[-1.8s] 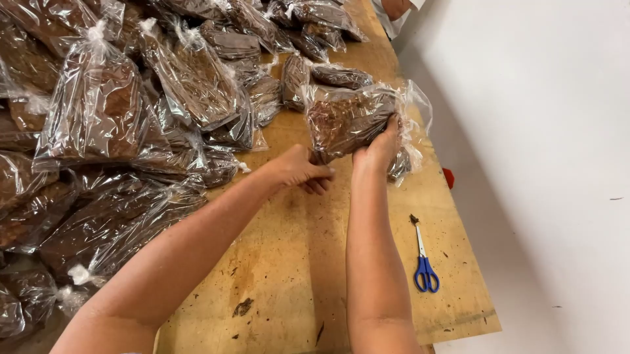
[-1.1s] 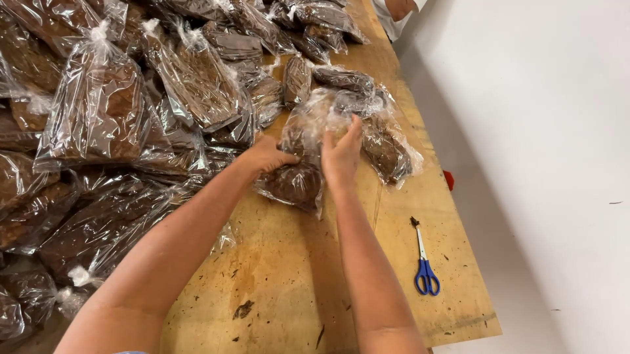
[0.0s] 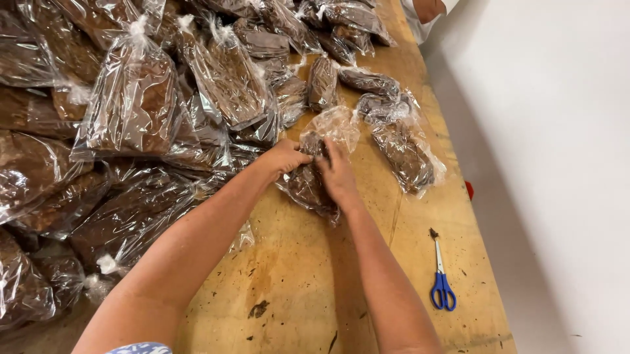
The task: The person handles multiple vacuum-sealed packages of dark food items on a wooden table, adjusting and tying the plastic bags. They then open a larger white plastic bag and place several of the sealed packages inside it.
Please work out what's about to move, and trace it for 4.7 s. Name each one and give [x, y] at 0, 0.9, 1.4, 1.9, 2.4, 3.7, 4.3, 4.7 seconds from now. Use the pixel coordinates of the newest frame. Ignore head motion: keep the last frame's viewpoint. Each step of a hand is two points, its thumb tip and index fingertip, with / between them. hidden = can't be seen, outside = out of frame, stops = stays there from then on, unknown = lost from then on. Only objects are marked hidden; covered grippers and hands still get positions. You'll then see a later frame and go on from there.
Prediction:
clear plastic bag of dark brown leaves: [315, 175] [323, 173] [320, 182] [325, 195] [330, 206] [320, 154] [388, 211] [311, 194]
left hand: [315, 164]/[310, 157] [343, 148]/[342, 137] [349, 161]/[349, 151] [356, 153]/[357, 143] [368, 179]/[368, 171] [353, 142]/[342, 139] [366, 139]/[372, 132] [349, 153]/[352, 145]
right hand: [313, 151]/[322, 135] [395, 88]/[404, 70] [434, 79]/[404, 78] [335, 108]/[317, 106] [325, 131]/[310, 132] [380, 137]/[376, 160] [351, 143]/[329, 154] [332, 143]/[325, 152]

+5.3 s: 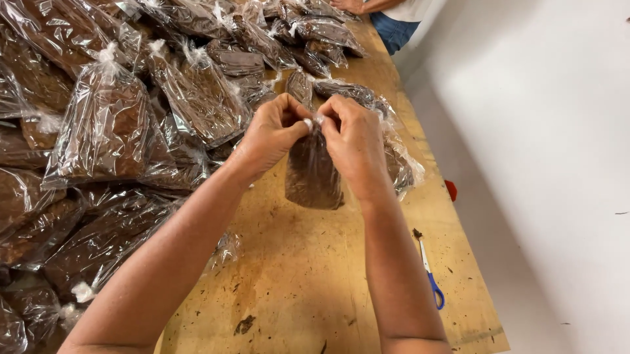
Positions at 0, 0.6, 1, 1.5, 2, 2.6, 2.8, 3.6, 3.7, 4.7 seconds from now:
clear plastic bag of dark brown leaves: [313, 172] [290, 164] [295, 170] [291, 167] [303, 167] [280, 175] [193, 80] [148, 86] [139, 87] [139, 87]
clear plastic bag of dark brown leaves: [398, 160] [398, 160] [398, 160] [398, 160] [398, 160] [398, 160] [393, 148] [344, 161] [333, 171] [266, 258]
left hand: [310, 129]/[305, 119] [294, 111]/[299, 104] [303, 118]/[301, 116] [296, 121]/[298, 121] [314, 166]/[313, 139] [306, 172]/[293, 148] [218, 67]/[167, 6] [180, 87]/[150, 58] [197, 77]/[163, 42] [306, 176]/[291, 169]
right hand: [326, 120]/[316, 123] [299, 124]/[299, 117] [306, 125]/[307, 123] [301, 132]/[298, 115] [339, 115]/[337, 114] [342, 123]/[343, 121] [384, 131]/[385, 124] [321, 169]/[337, 156] [314, 172]/[331, 157] [283, 227]/[303, 201]

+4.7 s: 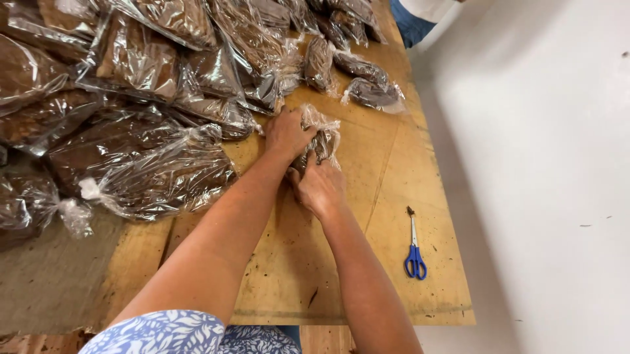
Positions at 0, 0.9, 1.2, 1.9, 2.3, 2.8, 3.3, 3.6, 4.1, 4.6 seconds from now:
clear plastic bag of dark brown leaves: [315, 148] [307, 148] [301, 133] [308, 118] [306, 123] [345, 93] [384, 80] [383, 89] [399, 83] [387, 93]
left hand: [318, 131]/[303, 123] [300, 104]/[301, 102] [308, 98]/[297, 100] [304, 119]/[299, 113] [305, 122]/[297, 117] [344, 98]/[340, 83] [334, 65]/[336, 62] [343, 49]/[346, 52] [361, 57]/[369, 62] [353, 63]/[356, 64]
right hand: [292, 172]/[312, 153] [304, 117]/[315, 116] [324, 110]/[325, 114] [397, 104]/[399, 105] [305, 114]/[307, 116] [369, 80]/[363, 84] [410, 98]/[406, 97] [408, 105]/[404, 102] [415, 110]/[409, 105] [408, 107]/[410, 103]

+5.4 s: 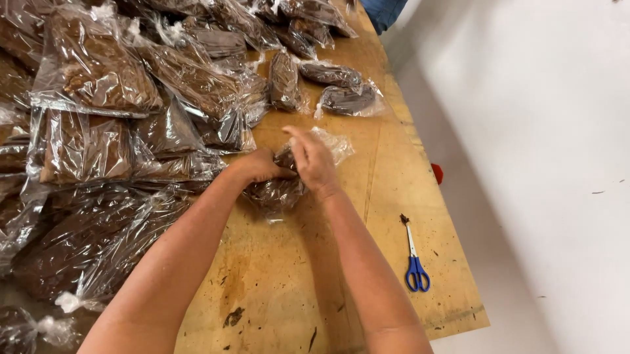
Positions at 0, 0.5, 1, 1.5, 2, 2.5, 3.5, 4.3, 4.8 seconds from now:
clear plastic bag of dark brown leaves: [285, 180] [288, 180] [287, 178] [294, 170] [291, 174] [293, 170] [290, 175] [311, 157] [300, 176]
left hand: [298, 185]/[278, 179] [287, 180]/[277, 154] [320, 182]/[303, 144] [316, 192]/[310, 160] [316, 191]/[309, 160] [314, 192]/[309, 159] [318, 180]/[302, 138] [326, 124]/[311, 112] [307, 139]/[310, 135]
right hand: [301, 139]/[291, 131] [284, 160]/[279, 145] [300, 152]/[292, 140] [327, 122]/[328, 124] [306, 146]/[310, 136] [332, 109]/[342, 96] [335, 126]/[337, 127] [361, 114]/[345, 102] [303, 118]/[302, 102]

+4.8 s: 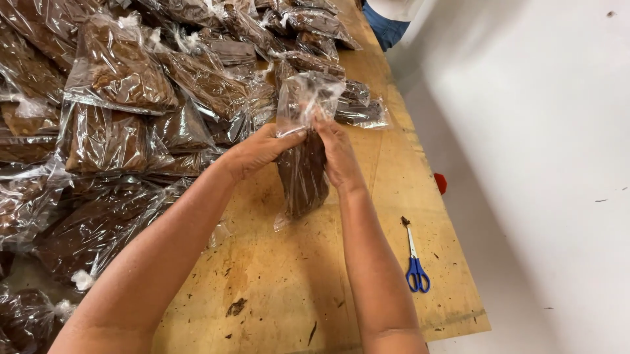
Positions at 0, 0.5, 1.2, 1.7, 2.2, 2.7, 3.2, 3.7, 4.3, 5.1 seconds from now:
clear plastic bag of dark brown leaves: [302, 172] [299, 185] [303, 189] [291, 190] [279, 169] [281, 81] [293, 190] [318, 161] [307, 128] [305, 140]
left hand: [309, 137]/[312, 134] [317, 153]/[326, 139] [323, 143]/[336, 143] [321, 145]/[330, 142] [322, 148]/[312, 145] [331, 116]/[336, 114] [317, 147]/[323, 140] [314, 125]/[312, 116] [309, 92]/[315, 81] [309, 91]/[291, 67]
right hand: [306, 116]/[306, 104] [303, 136]/[292, 124] [317, 86]/[296, 70] [327, 147]/[275, 116] [335, 145]/[329, 159] [338, 135]/[329, 141] [304, 149]/[293, 148] [318, 113]/[310, 107] [317, 87]/[314, 82] [316, 102]/[315, 96]

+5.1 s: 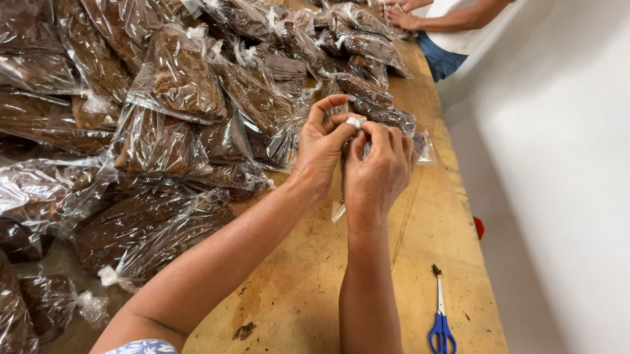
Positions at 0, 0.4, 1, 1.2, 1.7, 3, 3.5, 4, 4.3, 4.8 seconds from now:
clear plastic bag of dark brown leaves: [345, 172] [345, 174] [338, 172] [338, 172] [339, 168] [305, 196] [291, 193] [287, 190] [294, 187] [291, 186]
left hand: [358, 124]/[343, 96] [362, 130]/[348, 106] [360, 138]/[370, 110] [359, 132]/[373, 109] [357, 131]/[347, 94] [343, 163]/[326, 124] [325, 198]/[319, 168] [315, 196]/[310, 163] [314, 196]/[315, 157] [47, 259]/outside
right hand: [363, 135]/[363, 128] [368, 137]/[366, 133] [373, 144]/[366, 135] [373, 142]/[366, 135] [360, 140]/[360, 124] [417, 137]/[430, 127] [291, 156]/[293, 147] [267, 163]/[272, 154] [316, 149]/[315, 141] [329, 166]/[328, 162]

